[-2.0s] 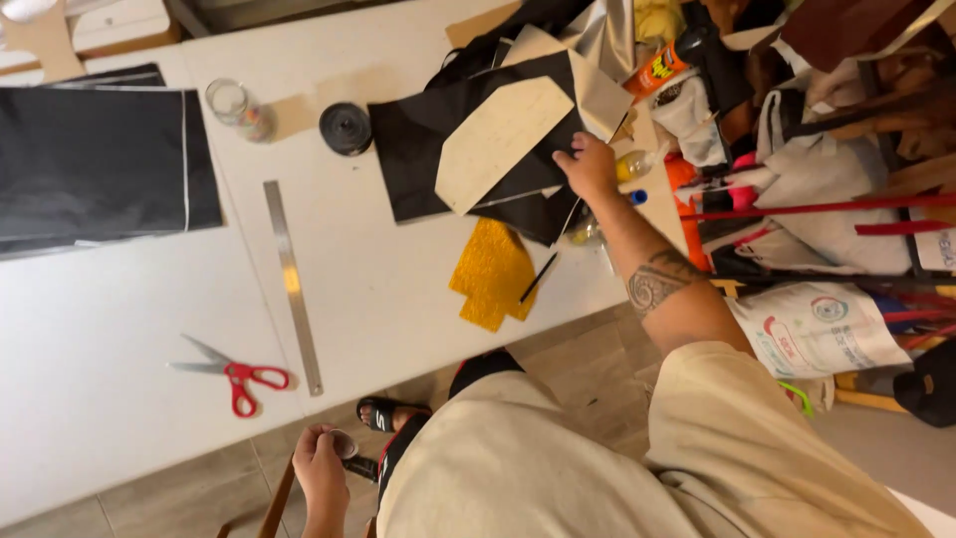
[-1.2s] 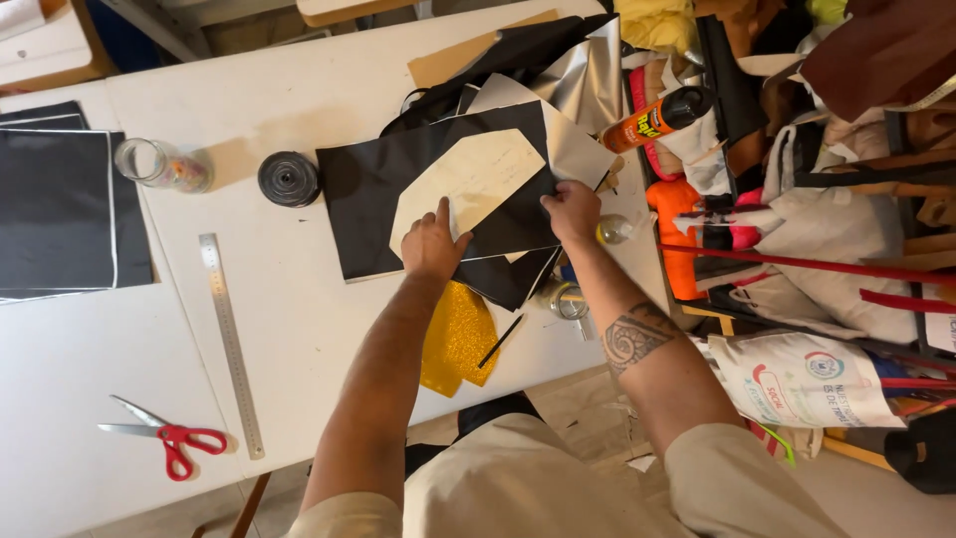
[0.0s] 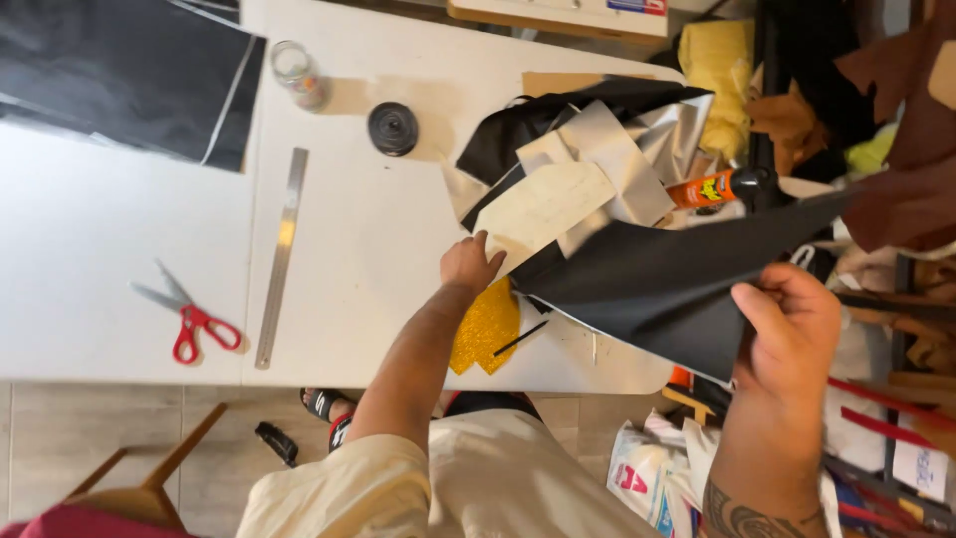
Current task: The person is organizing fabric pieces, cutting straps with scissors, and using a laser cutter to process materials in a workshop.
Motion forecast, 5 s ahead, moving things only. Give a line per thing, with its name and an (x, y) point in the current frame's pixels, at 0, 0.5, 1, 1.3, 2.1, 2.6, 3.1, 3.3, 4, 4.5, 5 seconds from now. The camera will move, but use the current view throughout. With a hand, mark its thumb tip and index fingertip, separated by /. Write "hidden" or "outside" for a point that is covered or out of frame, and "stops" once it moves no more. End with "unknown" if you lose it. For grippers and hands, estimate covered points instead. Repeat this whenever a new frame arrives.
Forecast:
black fabric sheet: (672, 284) (332, 398) outside outside outside outside outside outside outside outside outside
cream pattern template: (541, 214) (557, 198) stops
left hand: (503, 252)/(485, 239) (280, 430)/(282, 411) outside outside outside outside outside outside outside outside outside
right hand: (739, 287)/(745, 281) (315, 440)/(320, 432) outside outside outside outside outside outside outside outside outside

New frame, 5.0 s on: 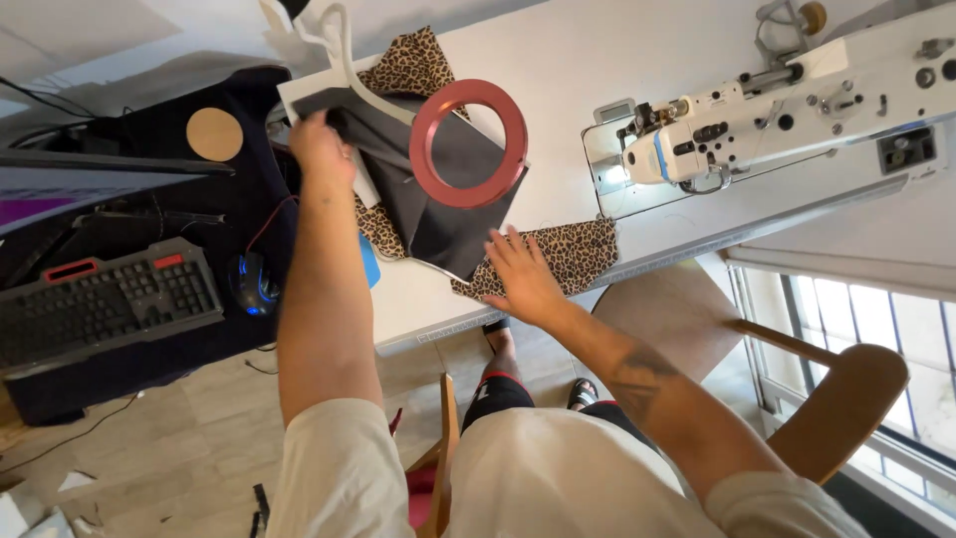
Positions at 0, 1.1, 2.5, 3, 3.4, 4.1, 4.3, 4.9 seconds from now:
left hand: (322, 102)/(323, 107) (481, 252)/(480, 261) outside outside outside outside outside outside
right hand: (487, 297)/(490, 243) (556, 305)/(561, 271) outside outside outside outside outside outside

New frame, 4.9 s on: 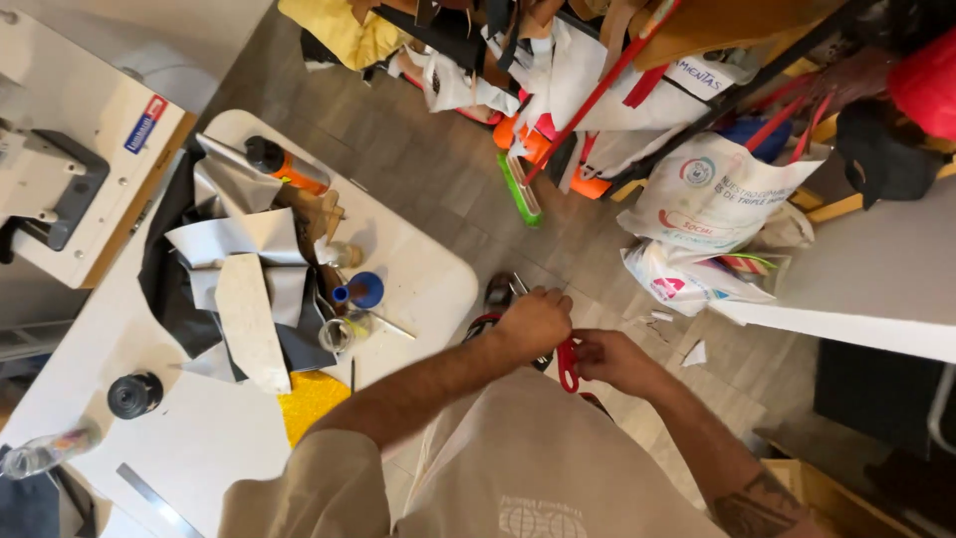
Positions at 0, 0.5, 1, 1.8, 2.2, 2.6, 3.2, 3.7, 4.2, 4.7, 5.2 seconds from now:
red-handled scissors: (559, 344) (622, 228) (598, 196) (790, 39) (774, 209) (693, 221) outside outside outside outside outside
left hand: (558, 325)/(559, 324) outside (482, 187)/(488, 202) (555, 153)/(546, 176) (518, 103)/(501, 92) (647, 32)/(672, 50) (579, 63)/(589, 88) outside outside outside outside
right hand: (572, 375)/(563, 337) (598, 255)/(607, 236) (598, 226)/(594, 205) (702, 84)/(736, 43) (719, 241)/(729, 222) (660, 246)/(667, 231) (621, 17)/outside outside outside outside outside

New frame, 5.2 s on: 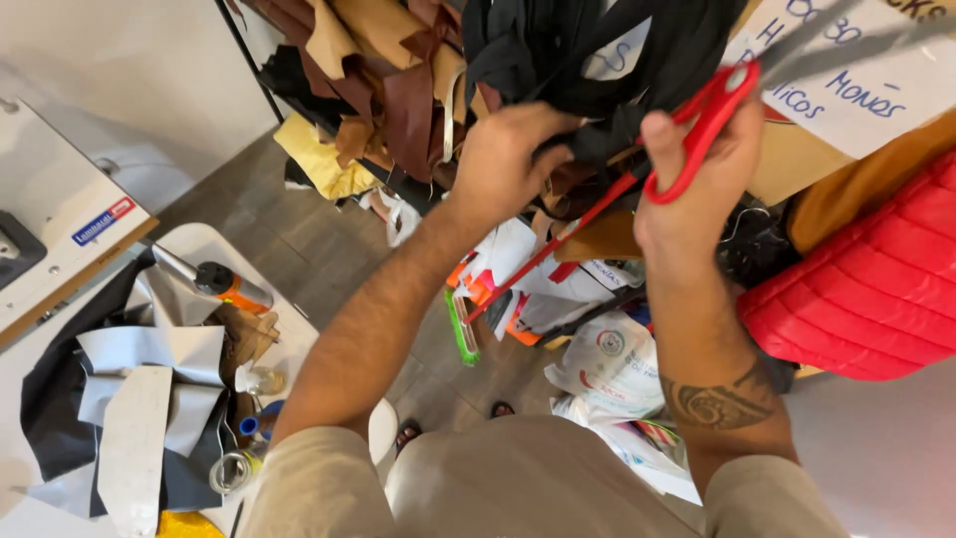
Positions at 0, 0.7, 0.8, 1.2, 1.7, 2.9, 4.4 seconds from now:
red-handled scissors: (739, 81) (719, 150) (768, 148) (843, 147) (609, 257) (641, 206) (572, 186)
tangled bundle of black straps: (583, 67) (557, 93) (566, 89) (596, 92) (540, 109) (545, 140) (496, 142)
short black strap: hidden hidden hidden (403, 163) (508, 271) (455, 228) (399, 232)
left hand: (569, 153)/(573, 127) (459, 182)/(474, 164) (414, 170)/(430, 160) (285, 175)/(293, 167) (504, 386)/(501, 376) (422, 284)/(408, 273) (422, 269)/(422, 260)
right hand: (650, 122)/(712, 73) (650, 159)/(701, 144) (693, 155)/(735, 145) (765, 145)/(812, 138) (566, 256)/(596, 242) (586, 221)/(620, 203) (525, 204)/(561, 177)

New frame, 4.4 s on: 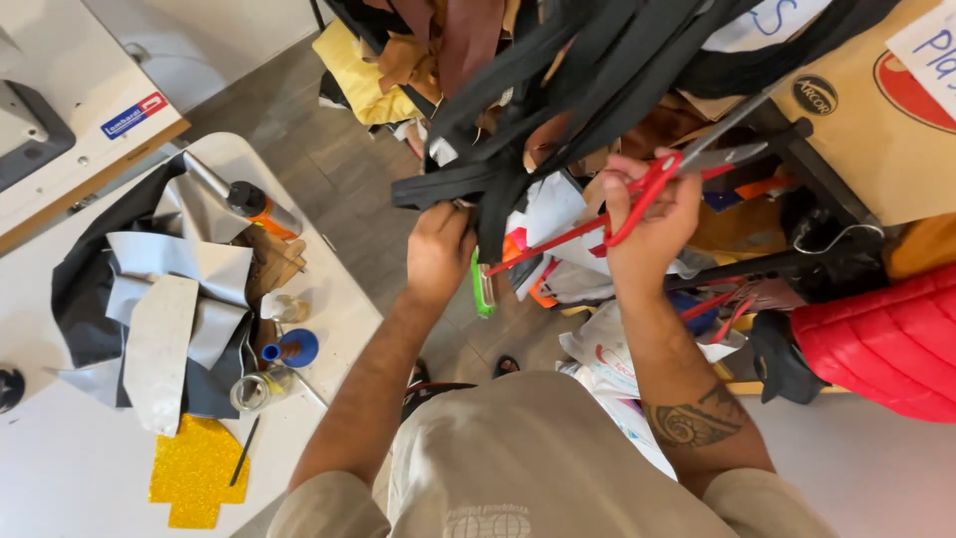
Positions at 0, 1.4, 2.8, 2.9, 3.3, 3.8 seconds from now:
red-handled scissors: (672, 164) (630, 264) (612, 247) (621, 216) (594, 167) (550, 178)
tangled bundle of black straps: (575, 90) (517, 168) (561, 148) (566, 146) (548, 145) (536, 146)
short black strap: (456, 182) (247, 480) outside stops
long black strap: hidden hidden (496, 219) (493, 222) (476, 242) (502, 214)
left hand: (469, 224)/(471, 214) outside/(143, 506) (478, 270)/(469, 290) (475, 276)/(465, 296) (462, 305)/(451, 315) (499, 220)/(511, 212)
right hand: (610, 176)/(662, 152) (603, 257)/(630, 251) (572, 255)/(602, 238) (578, 224)/(607, 210) (554, 160)/(573, 149) (528, 146)/(535, 144)

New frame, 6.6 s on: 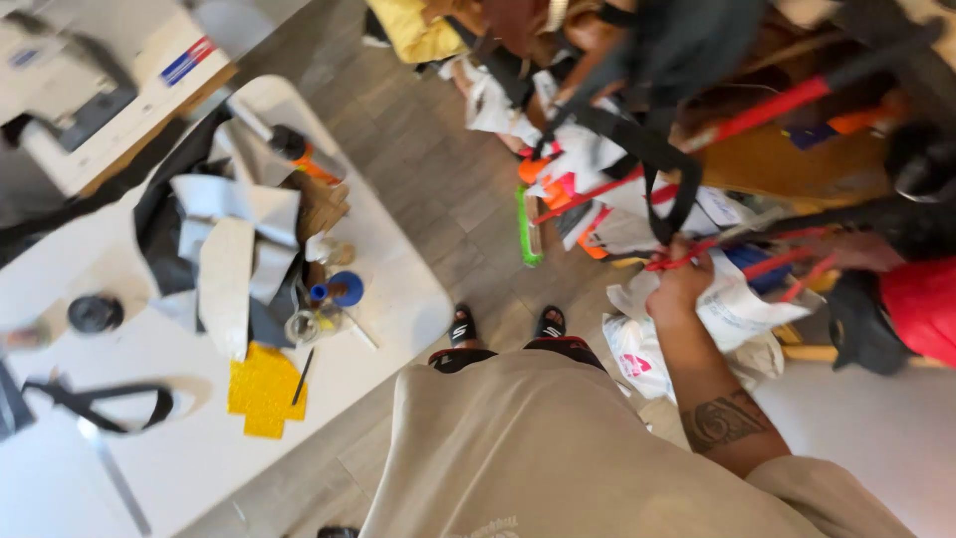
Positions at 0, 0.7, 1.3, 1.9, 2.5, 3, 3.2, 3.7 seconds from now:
red-handled scissors: (687, 257) (571, 296) (377, 420) (157, 438) (121, 397) (17, 527) hidden hidden
short black strap: (102, 407) (102, 407) (102, 407) (102, 407) (102, 407) outside outside outside
right hand: (676, 237)/(686, 239) (556, 315)/(564, 297) (403, 430)/(385, 403) (204, 416)/(189, 406) (158, 399)/(157, 386) outside outside outside

